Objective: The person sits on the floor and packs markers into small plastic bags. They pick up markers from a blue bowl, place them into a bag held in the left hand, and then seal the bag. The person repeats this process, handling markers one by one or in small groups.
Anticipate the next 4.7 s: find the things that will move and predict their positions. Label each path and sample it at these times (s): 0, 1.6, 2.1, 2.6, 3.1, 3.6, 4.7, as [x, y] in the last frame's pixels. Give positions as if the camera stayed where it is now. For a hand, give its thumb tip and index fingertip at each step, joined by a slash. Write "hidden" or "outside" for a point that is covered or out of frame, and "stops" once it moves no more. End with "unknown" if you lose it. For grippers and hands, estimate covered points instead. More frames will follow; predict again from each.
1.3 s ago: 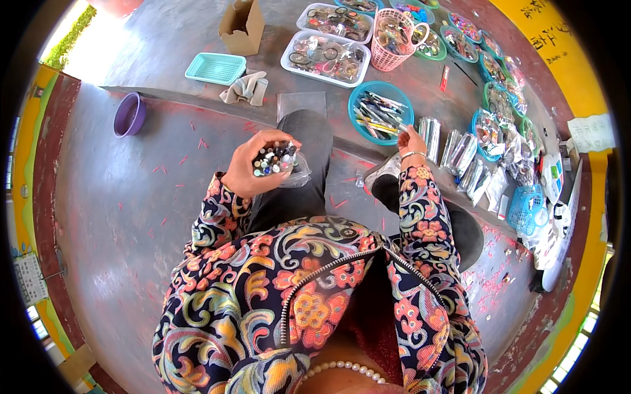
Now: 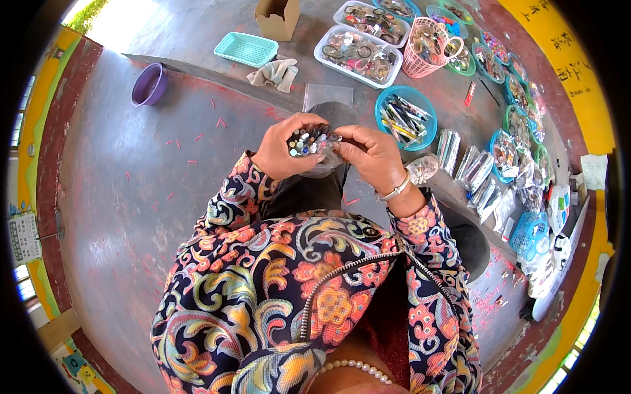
bundle of pens: [310, 141] [293, 135] [301, 141] [355, 149] [358, 136] [354, 136] [350, 130]
white pen with gray grip: hidden [391, 94] [389, 101] [399, 133] [375, 157] [375, 166] [386, 161]
left hand: [319, 155]/[322, 123] [312, 148]/[311, 117] [318, 156]/[320, 125] [361, 160]/[367, 134] [364, 154]/[367, 126] [361, 150]/[361, 124] [357, 144]/[355, 117]
right hand: [337, 149]/[334, 137] [423, 111]/[418, 107] [424, 112]/[422, 107] [459, 137]/[458, 119] [414, 177]/[422, 162] [415, 181]/[423, 169] [426, 167]/[431, 154]

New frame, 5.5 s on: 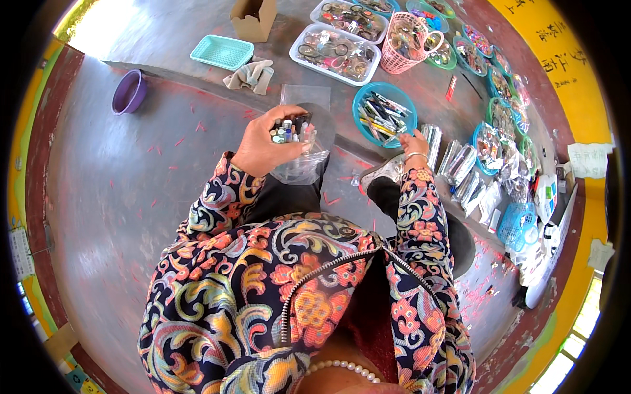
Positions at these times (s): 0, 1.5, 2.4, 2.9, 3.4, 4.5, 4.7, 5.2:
bundle of pens: [290, 130] [286, 134] [282, 140] [279, 136] [280, 136] stops
white pen: hidden hidden [308, 140] [368, 113] [370, 98] hidden hidden hidden
gold and black pen: hidden hidden hidden hidden hidden hidden [308, 131] [360, 109]
left hand: [300, 145]/[301, 114] [300, 152]/[298, 115] [300, 160]/[298, 124] [298, 154]/[295, 123] [298, 154]/[293, 122] [304, 159]/[300, 127] stops
right hand: [406, 136]/[406, 129] [341, 127]/[340, 111] [313, 148]/[313, 136] [417, 102]/[406, 96] [414, 103]/[407, 94] [311, 141]/[310, 128] [311, 140]/[314, 127] [409, 102]/[401, 95]

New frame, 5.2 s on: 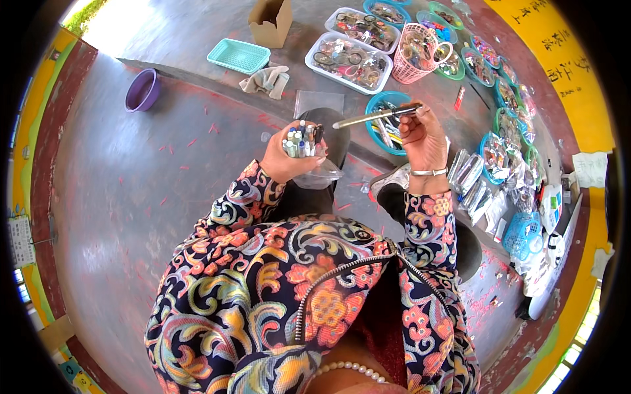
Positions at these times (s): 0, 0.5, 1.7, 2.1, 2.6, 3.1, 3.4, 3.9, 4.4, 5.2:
pink pen: hidden hidden hidden [322, 152] [368, 117] [372, 113] [404, 120] hidden hidden hidden
black pen: hidden hidden hidden hidden hidden hidden [313, 134] [312, 136] [330, 133] [400, 118]
right hand: [421, 109]/[413, 103] [410, 115]/[407, 109] [327, 154]/[325, 145] [331, 152]/[331, 146] [405, 114]/[400, 112] [410, 114]/[405, 111] [419, 134]/[414, 133] [411, 128]/[406, 130] [331, 144]/[335, 138] [424, 124]/[418, 123]

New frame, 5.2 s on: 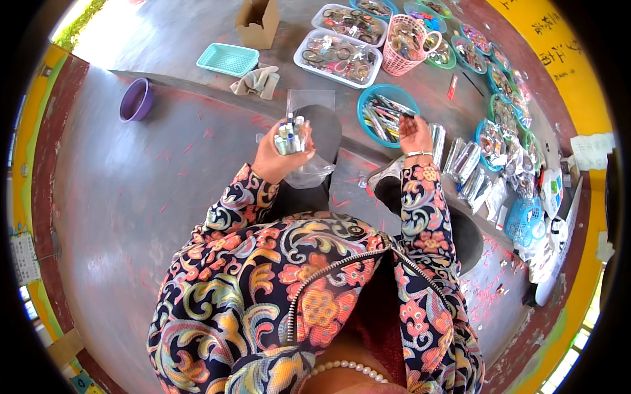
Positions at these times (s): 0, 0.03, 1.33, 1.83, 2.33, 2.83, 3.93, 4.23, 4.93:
bundle of pens: [291, 137] [291, 136] [305, 140] [302, 137] [301, 138] [299, 140] [296, 133] stops
cream and lilac pen: hidden hidden [333, 131] [380, 111] [393, 108] hidden hidden hidden hidden
black and white patterned pen: hidden hidden hidden hidden hidden hidden [327, 135] [373, 112] [367, 105]
right hand: [417, 115]/[411, 114] [417, 122]/[411, 121] [340, 129]/[340, 124] [414, 97]/[403, 97] [421, 111]/[416, 111] [413, 127]/[408, 127] [341, 126]/[343, 121] [411, 97]/[405, 96] [407, 102]/[404, 99]

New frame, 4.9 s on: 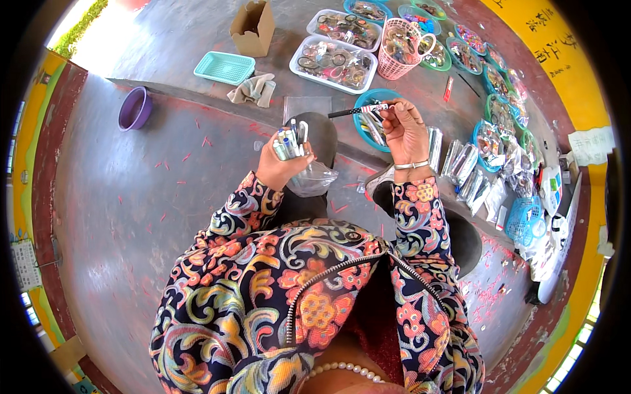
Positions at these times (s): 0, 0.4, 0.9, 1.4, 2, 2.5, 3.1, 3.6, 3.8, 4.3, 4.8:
black and white patterned pen: [361, 110] [365, 111] [376, 110] hidden hidden hidden hidden hidden hidden hidden hidden
pen with brown grip: hidden hidden hidden hidden hidden [317, 163] [342, 140] [363, 113] [387, 100] hidden hidden
right hand: [401, 106]/[398, 103] [384, 112]/[387, 101] [380, 113]/[384, 103] [403, 137]/[401, 137] [341, 153]/[334, 147] [315, 168]/[318, 158] [356, 130]/[355, 129] [394, 107]/[389, 103] [416, 110]/[410, 109] [412, 132]/[406, 133] [334, 133]/[331, 124]

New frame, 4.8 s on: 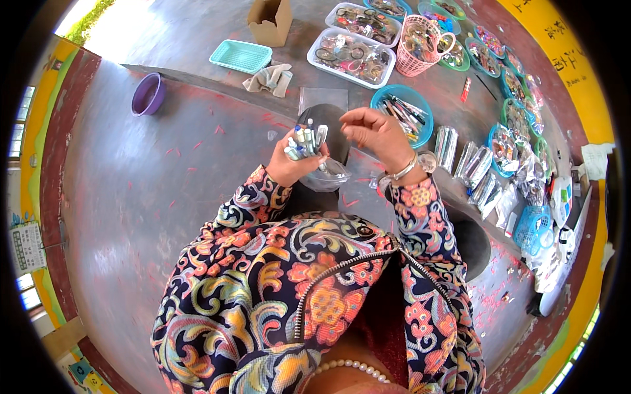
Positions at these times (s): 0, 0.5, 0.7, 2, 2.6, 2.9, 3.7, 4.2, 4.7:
bundle of pens: [307, 141] [311, 152] [306, 144] [297, 121] [301, 130] [305, 130] [324, 127] [319, 127] [310, 132]
small clear plastic bag: [325, 176] [329, 186] [325, 184] [330, 155] [331, 162] [332, 162] [341, 180] [339, 181] [334, 187]
silver pen: hidden [341, 145] [365, 131] [384, 109] [408, 129] hidden hidden hidden hidden
slim white pen: hidden hidden hidden hidden hidden hidden [363, 131] [434, 96] [424, 118]
left hand: [322, 159]/[320, 141] [328, 174]/[329, 154] [325, 164]/[324, 148] [322, 139]/[317, 121] [320, 148]/[321, 129] [325, 147]/[324, 129] [342, 147]/[345, 140] [340, 147]/[342, 141] [335, 152]/[337, 145]
right hand: [349, 129]/[346, 119] [350, 136]/[352, 131] [406, 110]/[401, 108] [428, 102]/[417, 103] [428, 137]/[424, 137] [430, 128]/[426, 130] [382, 112]/[376, 109] [453, 116]/[452, 115] [437, 129]/[435, 129]

